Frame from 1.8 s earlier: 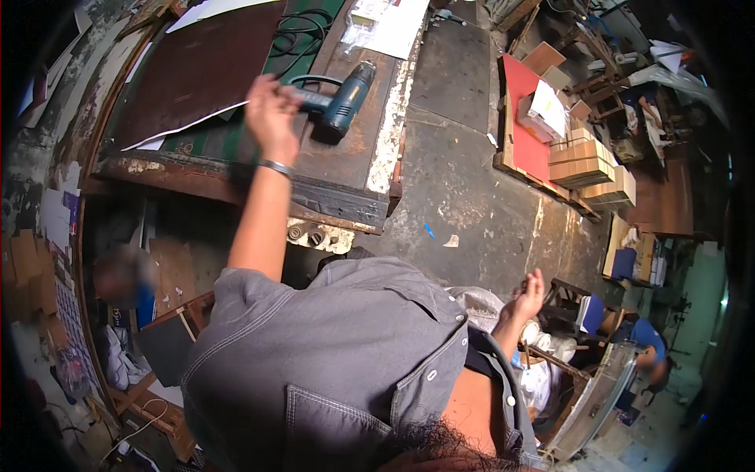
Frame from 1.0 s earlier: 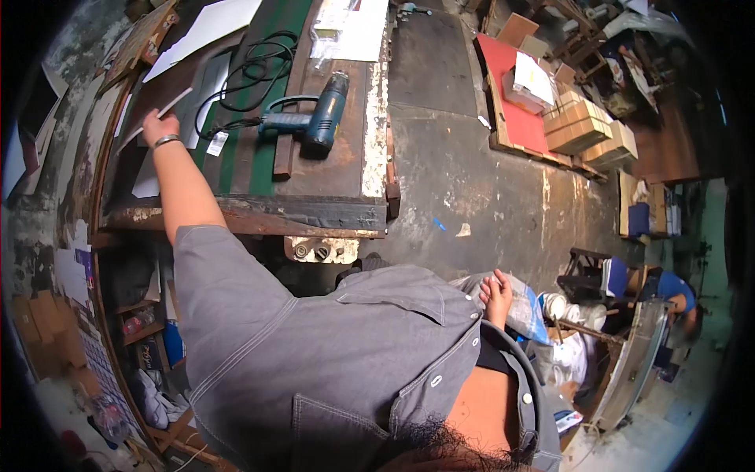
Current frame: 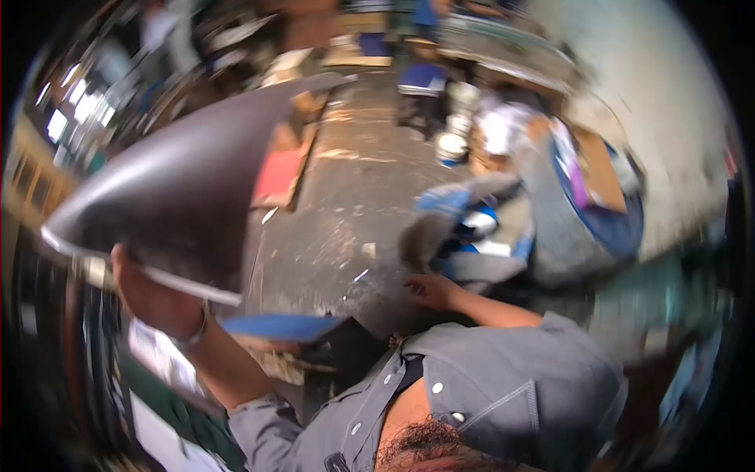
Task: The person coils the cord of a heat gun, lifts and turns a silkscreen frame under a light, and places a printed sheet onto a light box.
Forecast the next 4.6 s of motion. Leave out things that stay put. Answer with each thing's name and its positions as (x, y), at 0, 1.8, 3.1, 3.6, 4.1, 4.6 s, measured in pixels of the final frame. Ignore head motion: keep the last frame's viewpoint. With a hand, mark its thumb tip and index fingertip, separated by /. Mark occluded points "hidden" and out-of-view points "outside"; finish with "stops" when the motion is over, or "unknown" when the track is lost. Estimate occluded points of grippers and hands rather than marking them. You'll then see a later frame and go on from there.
large dark brown printed sheet with gold lettering: (177, 195) (709, 320) (715, 269) (693, 240) (689, 185) (664, 172)
right hand: (412, 303)/(407, 286) (630, 412)/(631, 413) (710, 305)/(713, 302) (701, 274)/(703, 270) (695, 212)/(692, 209) (657, 190)/(655, 190)

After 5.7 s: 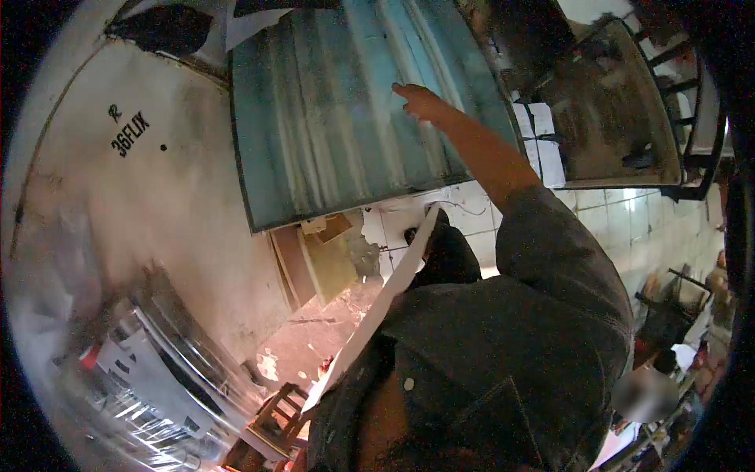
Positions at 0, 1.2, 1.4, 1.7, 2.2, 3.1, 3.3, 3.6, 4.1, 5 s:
large dark brown printed sheet with gold lettering: (375, 313) (373, 304) (371, 291) (378, 288) (369, 277) (370, 292) (369, 305) (375, 302) (370, 304) (368, 294)
left hand: (326, 357)/(327, 351) (330, 356)/(332, 350) (330, 351)/(331, 345) (330, 341)/(332, 336) (325, 323)/(326, 318) (341, 358)/(341, 355) (337, 359)/(339, 355) (332, 364)/(338, 368) stops
right hand: (390, 94)/(398, 91) (396, 104)/(414, 86) (396, 103)/(401, 89) (401, 107)/(396, 90) (402, 91)/(418, 84) (398, 83)/(405, 75) (391, 101)/(389, 88) (403, 123)/(400, 114) (397, 121)/(407, 82) (387, 88)/(381, 91)

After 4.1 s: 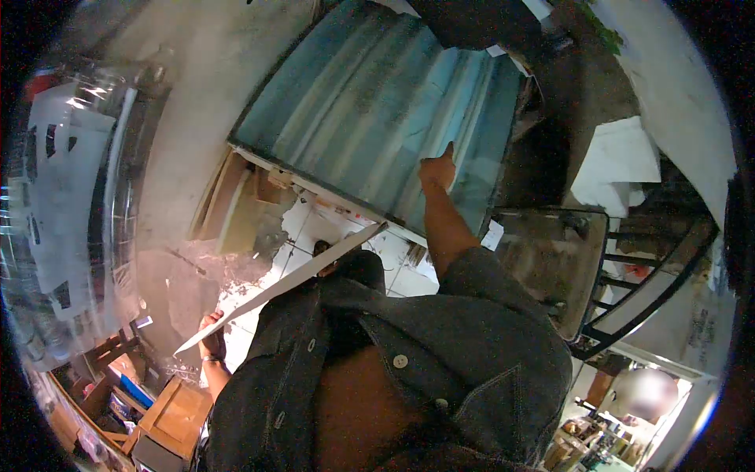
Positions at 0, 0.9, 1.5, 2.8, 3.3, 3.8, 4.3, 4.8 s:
large dark brown printed sheet with gold lettering: (285, 283) (288, 274) (292, 278) (387, 179) (414, 137) (423, 168) (425, 162) (427, 156)
transparent film with swirl pattern: hidden hidden (418, 100) hidden (502, 367) (549, 364) (532, 342) (545, 320)
left hand: (210, 318)/(213, 324) (211, 315)/(214, 323) (214, 309)/(215, 318) (280, 167)/(280, 148) (317, 155)/(325, 158) (349, 202)/(349, 205) (299, 158)/(309, 156) (360, 110)/(357, 116)
right hand: (425, 163)/(455, 145) (440, 137)/(432, 135) (456, 63)/(457, 68) (659, 392)/(665, 377) (532, 390)/(534, 392) (595, 391)/(602, 386) (577, 356)/(586, 353) (564, 362)/(565, 362)

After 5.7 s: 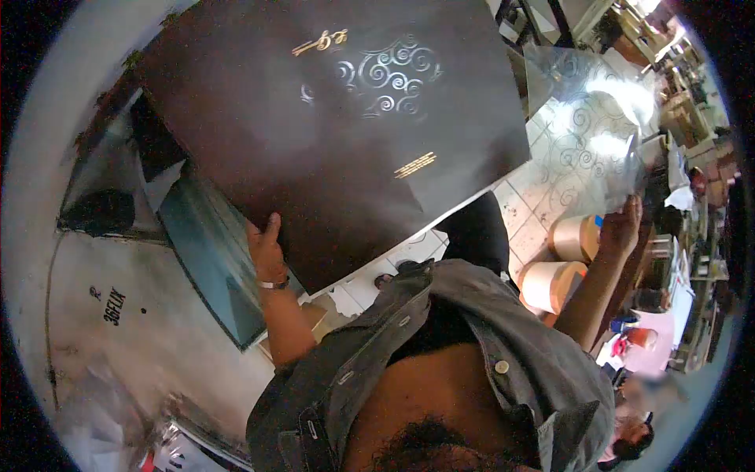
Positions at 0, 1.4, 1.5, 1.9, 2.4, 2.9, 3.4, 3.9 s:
large dark brown printed sheet with gold lettering: (348, 118) (380, 111) (387, 112) (385, 127) (374, 127) (358, 128) (360, 143) (346, 161)
transparent film with swirl pattern: (584, 136) (490, 80) (491, 81) (441, 76) (412, 70) (378, 84) (354, 121) (345, 146)
left hand: (275, 216)/(258, 204) (298, 168)/(282, 145) (296, 170)/(281, 149) (290, 178)/(276, 155) (285, 190)/(269, 169) (299, 241)/(272, 230) (299, 253)/(276, 249) (286, 222)/(239, 226)
right hand: (625, 204)/(630, 192) (569, 134)/(574, 131) (565, 130)/(570, 128) (537, 107)/(545, 106) (514, 98)/(521, 96) (479, 83)/(481, 78) (439, 90)/(431, 89) (420, 123)/(417, 119)

